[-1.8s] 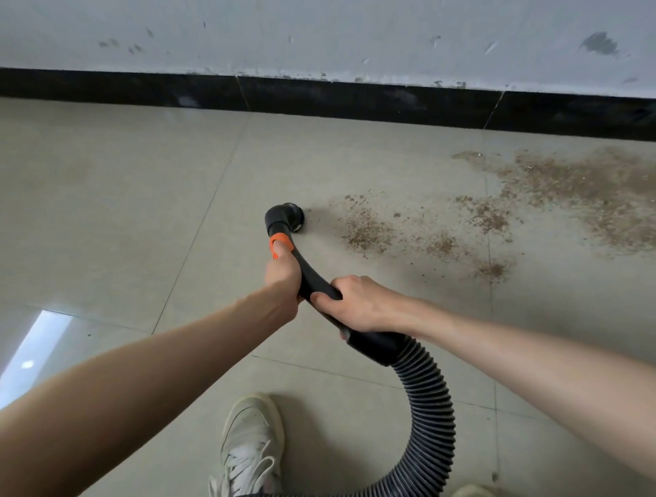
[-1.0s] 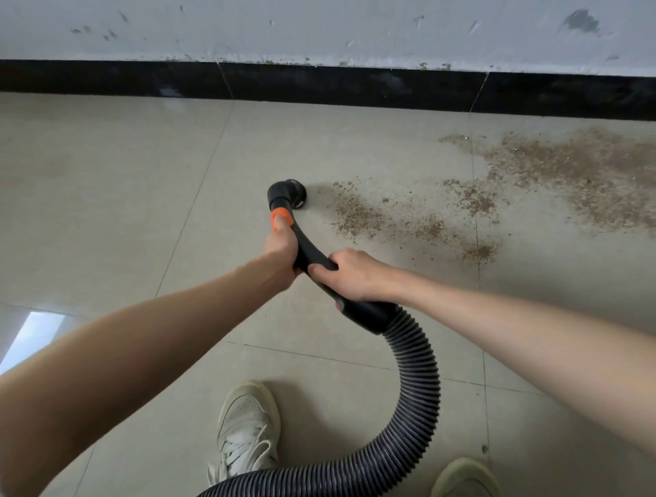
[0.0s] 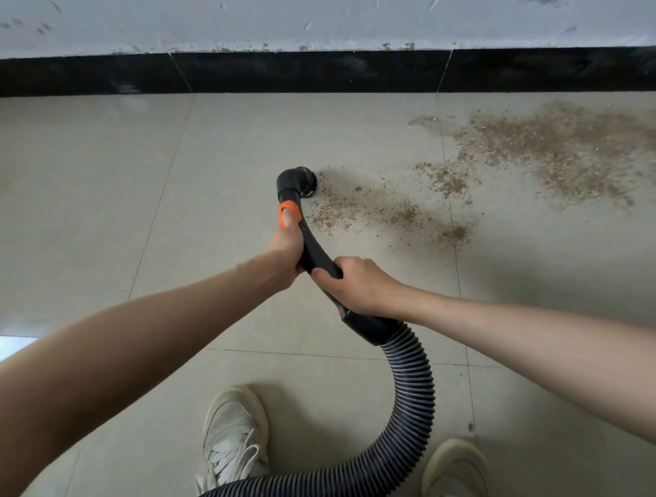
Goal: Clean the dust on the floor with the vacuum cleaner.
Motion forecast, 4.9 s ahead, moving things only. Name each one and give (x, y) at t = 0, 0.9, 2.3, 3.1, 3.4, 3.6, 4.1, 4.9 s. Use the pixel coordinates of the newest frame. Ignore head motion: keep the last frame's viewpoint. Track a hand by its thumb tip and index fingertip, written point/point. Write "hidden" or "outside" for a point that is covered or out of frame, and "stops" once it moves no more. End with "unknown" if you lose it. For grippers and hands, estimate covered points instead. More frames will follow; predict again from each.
black vacuum hose with handle and brush nozzle: (318, 258) (385, 234) (328, 291) (314, 292) (327, 308) (336, 319) (346, 337) (348, 285)
left hand: (293, 208)/(308, 233) (378, 179)/(386, 207) (300, 236)/(312, 259) (301, 263)/(302, 275) (306, 256)/(316, 280) (315, 265)/(326, 290) (323, 283)/(333, 305) (321, 239)/(332, 255)
right hand: (310, 269)/(334, 286) (375, 239)/(389, 262) (322, 302)/(347, 317) (299, 300)/(327, 316) (313, 318)/(340, 331) (323, 330)/(351, 344) (332, 348)/(358, 363) (334, 293)/(361, 306)

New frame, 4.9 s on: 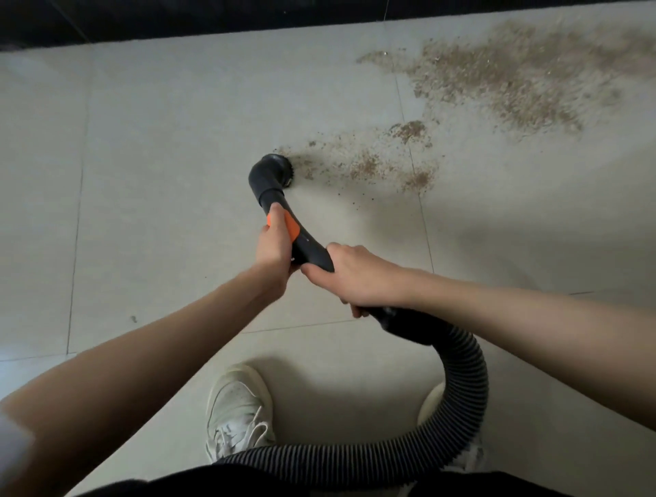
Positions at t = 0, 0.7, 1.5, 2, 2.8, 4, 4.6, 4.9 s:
black vacuum hose with handle and brush nozzle: (315, 253) (340, 278) (328, 260) (382, 287) (328, 221) (379, 263) (354, 196) (381, 242)
left hand: (278, 207)/(294, 222) (306, 224)/(320, 239) (290, 209)/(303, 225) (353, 227)/(363, 246) (302, 174)/(313, 195) (358, 206)/(365, 225) (343, 144)/(347, 168) (365, 185)/(368, 206)
right hand: (301, 264)/(331, 273) (325, 289)/(349, 300) (311, 268)/(338, 281) (369, 296)/(392, 314) (313, 227)/(339, 243) (366, 271)/(384, 288) (340, 201)/(358, 220) (368, 246)/(382, 263)

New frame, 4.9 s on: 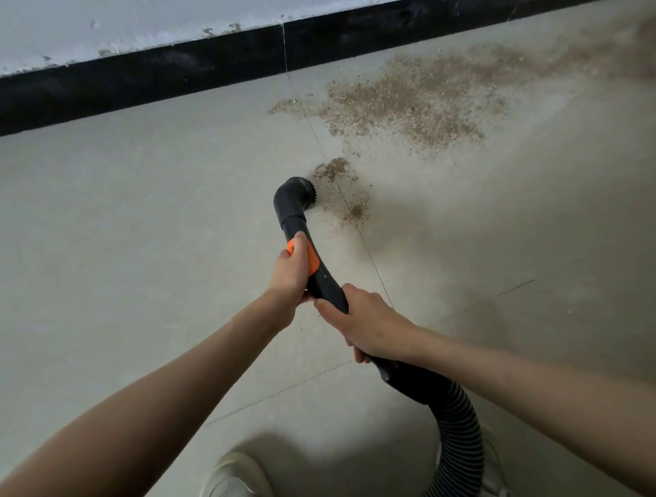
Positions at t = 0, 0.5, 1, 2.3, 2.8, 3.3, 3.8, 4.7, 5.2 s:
black vacuum hose with handle and brush nozzle: (328, 289) (330, 336) (358, 374) (353, 306) (402, 277) (361, 300) (356, 237) (376, 271) (376, 236)
left hand: (299, 235)/(309, 253) (297, 275)/(309, 300) (329, 308)/(339, 336) (322, 255)/(333, 275) (383, 228)/(390, 251) (333, 248)/(344, 270) (331, 189)/(344, 213) (343, 221)/(353, 242) (348, 186)/(359, 211)
right hand: (314, 300)/(333, 312) (316, 351)/(340, 362) (346, 393)/(375, 412) (343, 320)/(367, 336) (392, 286)/(406, 306) (352, 313)/(374, 325) (347, 248)/(367, 261) (366, 279)/(385, 294) (363, 243)/(380, 259)

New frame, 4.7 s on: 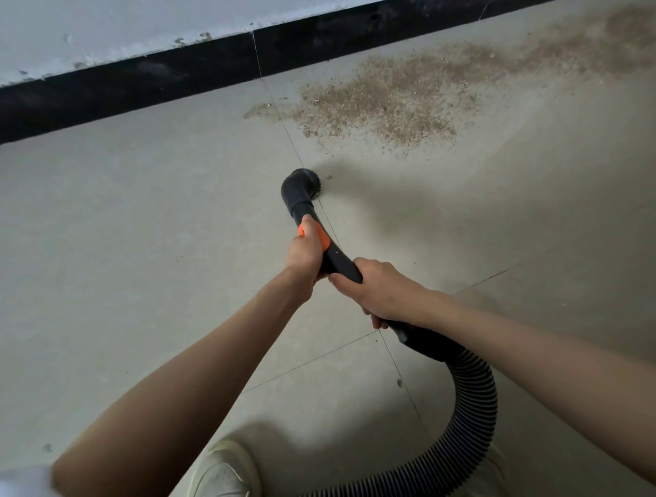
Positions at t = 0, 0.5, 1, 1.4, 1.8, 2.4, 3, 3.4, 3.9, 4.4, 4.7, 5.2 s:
black vacuum hose with handle and brush nozzle: (342, 265) (343, 232) (242, 166) (275, 149) (327, 123) (298, 153) (323, 144) (317, 130) (366, 124) (421, 111) (445, 103) (398, 117)
left hand: (310, 218)/(323, 239) (315, 184)/(328, 209) (220, 132)/(243, 164) (251, 90)/(264, 133) (293, 64)/(297, 114) (249, 107)/(267, 145) (281, 99)/(297, 134) (272, 102)/(288, 126) (322, 97)/(337, 114) (385, 75)/(389, 102) (412, 65)/(416, 93) (353, 82)/(358, 109)
right hand: (329, 273)/(350, 287) (328, 239)/(345, 254) (222, 171)/(247, 197) (261, 152)/(290, 176) (329, 125)/(357, 146) (298, 148)/(321, 166) (319, 146)/(341, 163) (316, 129)/(341, 139) (365, 124)/(386, 135) (420, 109)/(437, 122) (442, 100)/(459, 115) (398, 114)/(418, 122)

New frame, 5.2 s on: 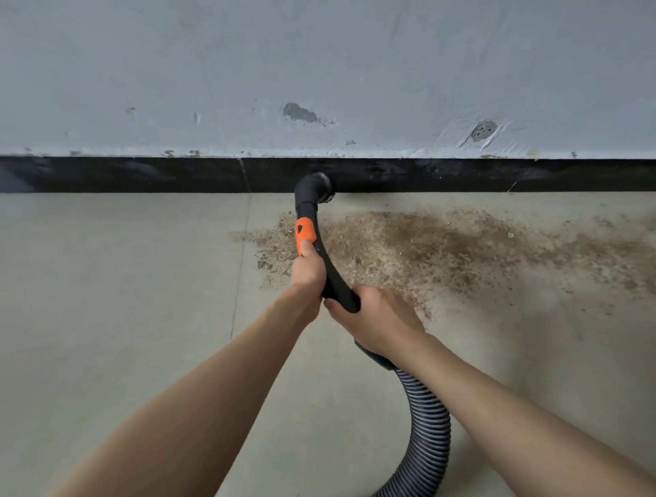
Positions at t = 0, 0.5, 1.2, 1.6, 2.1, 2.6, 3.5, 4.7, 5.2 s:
black vacuum hose with handle and brush nozzle: (340, 291) (221, 332) (266, 324) (296, 292) (387, 290) (408, 281) (274, 320) (312, 419) (290, 317)
left hand: (304, 237)/(317, 258) (180, 280)/(209, 301) (236, 268)/(256, 294) (268, 240)/(283, 261) (359, 236)/(365, 260) (386, 227)/(390, 254) (242, 263)/(257, 286) (262, 339)/(287, 362) (254, 259)/(273, 285)
right hand: (325, 297)/(351, 312) (195, 347)/(235, 356) (243, 339)/(276, 357) (277, 298)/(304, 326) (372, 293)/(397, 322) (394, 282)/(415, 311) (254, 333)/(285, 353) (292, 452)/(331, 473) (275, 332)/(308, 357)

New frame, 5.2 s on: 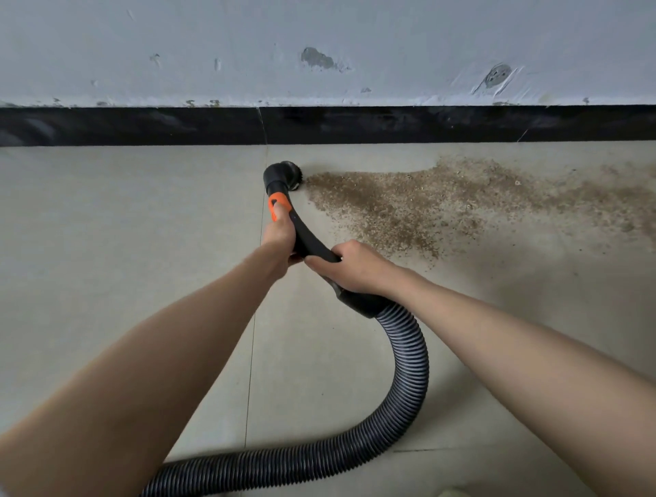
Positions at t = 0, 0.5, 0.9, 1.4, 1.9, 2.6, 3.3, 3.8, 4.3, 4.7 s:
black vacuum hose with handle and brush nozzle: (315, 248) (342, 292) (357, 292) (333, 236) (333, 291) (333, 378) (354, 363) (341, 264) (339, 224) (352, 226)
left hand: (280, 198)/(297, 224) (304, 233)/(319, 257) (321, 231)/(335, 256) (310, 182)/(320, 209) (304, 228)/(317, 253) (295, 292)/(312, 313) (327, 298)/(341, 319) (334, 225)/(338, 246) (326, 186)/(333, 209) (341, 187)/(345, 210)
right hand: (304, 257)/(333, 278) (333, 303)/(359, 321) (346, 302)/(373, 324) (322, 241)/(348, 267) (321, 297)/(347, 323) (322, 397)/(350, 421) (338, 379)/(359, 399) (327, 271)/(347, 296) (324, 229)/(343, 253) (340, 231)/(355, 254)

